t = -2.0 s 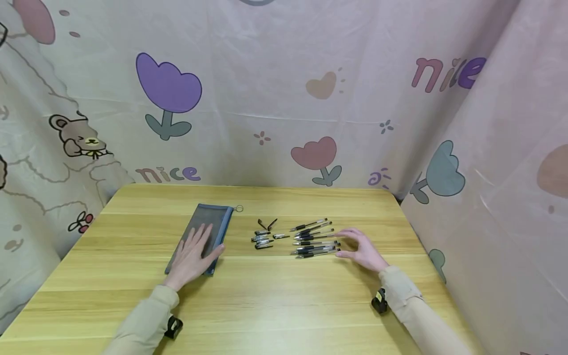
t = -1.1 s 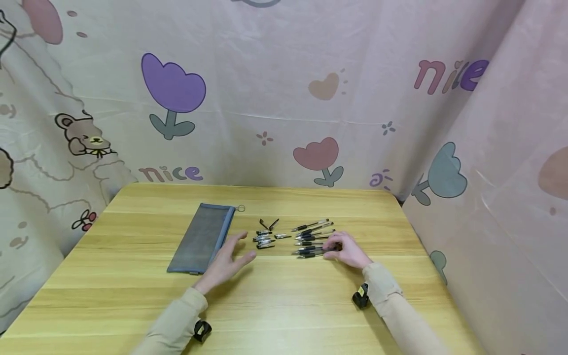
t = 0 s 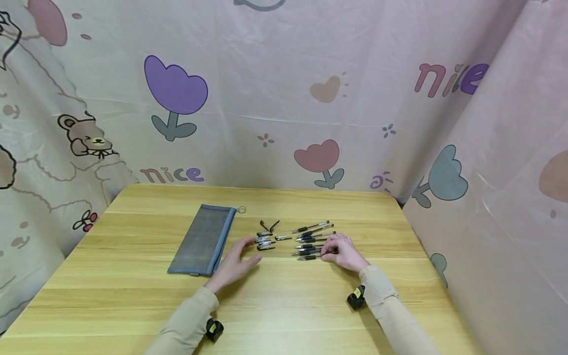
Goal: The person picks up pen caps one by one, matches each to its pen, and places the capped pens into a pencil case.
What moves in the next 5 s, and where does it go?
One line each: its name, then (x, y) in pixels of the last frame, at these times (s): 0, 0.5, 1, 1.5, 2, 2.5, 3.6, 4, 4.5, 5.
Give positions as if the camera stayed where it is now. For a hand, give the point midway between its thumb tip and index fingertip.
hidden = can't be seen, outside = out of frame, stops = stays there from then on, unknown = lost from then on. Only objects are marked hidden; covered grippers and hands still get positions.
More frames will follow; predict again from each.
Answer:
left hand: (251, 249) (253, 249) (254, 247) (253, 249) (253, 249) (253, 249) (257, 254) (255, 258) (256, 257) (262, 257)

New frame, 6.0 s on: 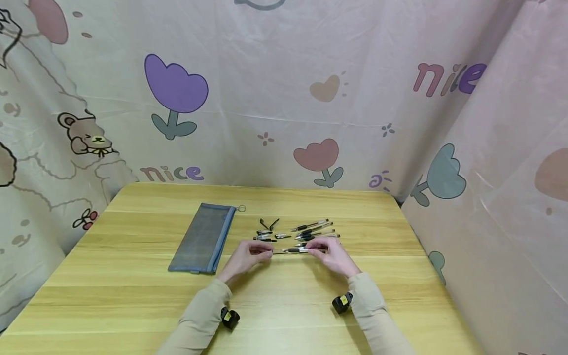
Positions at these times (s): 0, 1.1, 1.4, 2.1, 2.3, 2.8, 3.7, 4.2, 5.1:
clear pen with black grip: (304, 250) (300, 253) (300, 253) (299, 254) (299, 253) (296, 256) (287, 267) (286, 274) (285, 274)
clear pen cap with black clip: (276, 252) (276, 256) (276, 255) (275, 256) (275, 256) (273, 257) (265, 267) (264, 274) (263, 274)
left hand: (267, 254) (267, 258) (267, 258) (268, 259) (267, 259) (264, 260) (256, 270) (255, 276) (255, 277)
right hand: (301, 253) (295, 257) (295, 257) (295, 257) (295, 256) (296, 259) (303, 271) (303, 279) (302, 280)

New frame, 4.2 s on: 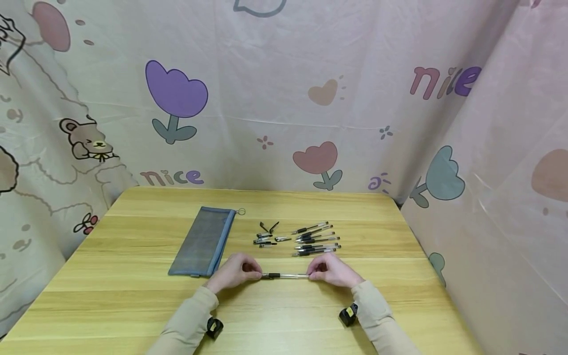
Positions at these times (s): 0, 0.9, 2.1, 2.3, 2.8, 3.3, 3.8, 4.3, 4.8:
left hand: (255, 279) (255, 280) (254, 273) (253, 268) (250, 261) (249, 262) unknown
right hand: (303, 281) (302, 282) (302, 275) (307, 266) (319, 254) (319, 255) (314, 255) stops

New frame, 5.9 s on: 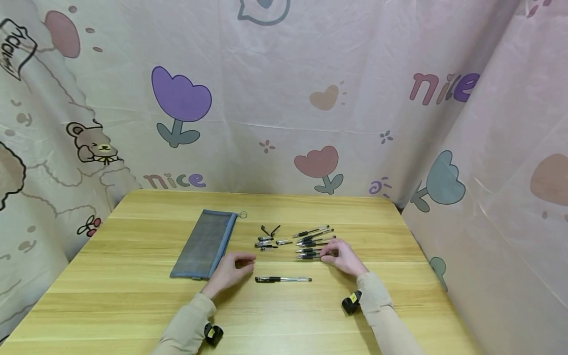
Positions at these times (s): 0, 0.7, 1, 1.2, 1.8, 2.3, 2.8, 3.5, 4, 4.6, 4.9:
left hand: (248, 265) (250, 263) (252, 258) (255, 256) (258, 254) (259, 254) (259, 255) (258, 256) (258, 256) (257, 254) (256, 252)

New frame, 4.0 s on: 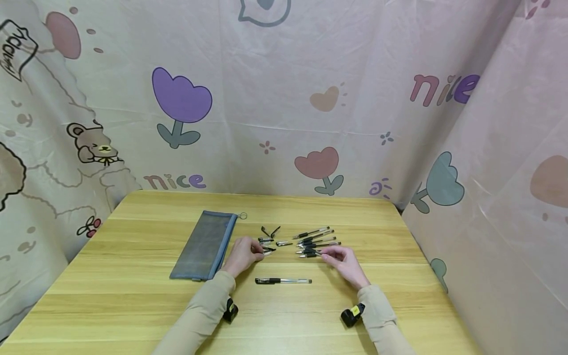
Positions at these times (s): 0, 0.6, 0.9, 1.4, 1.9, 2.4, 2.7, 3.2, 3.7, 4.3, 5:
clear pen with black grip: (319, 253) (319, 253) (320, 252) (318, 247) (315, 247) (308, 248) (304, 250) (300, 252) stops
right hand: (316, 258) (316, 257) (316, 256) (315, 252) (313, 251) (305, 252) (301, 254) (296, 255) (294, 256) stops

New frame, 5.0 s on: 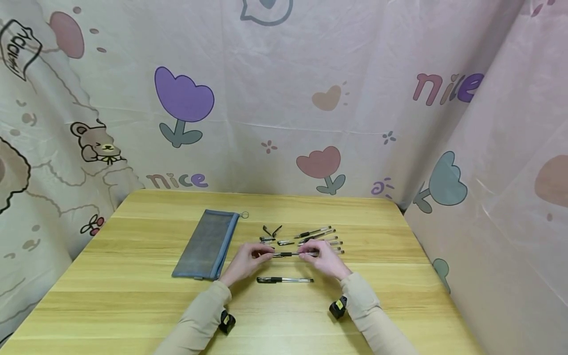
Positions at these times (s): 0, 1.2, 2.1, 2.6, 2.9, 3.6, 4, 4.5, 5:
clear pen with black grip: (297, 253) (297, 253) (295, 254) (294, 255) (291, 257) (287, 257) (287, 261) (289, 265) (289, 270)
clear pen cap with black clip: (275, 255) (274, 255) (273, 256) (271, 257) (268, 259) (263, 259) (264, 262) (267, 265) (267, 268)
left hand: (268, 256) (268, 258) (266, 258) (264, 259) (262, 259) (256, 260) (255, 264) (259, 269) (259, 272)
right hand: (293, 257) (291, 258) (290, 258) (288, 259) (287, 261) (298, 261) (302, 264) (304, 271) (304, 275)

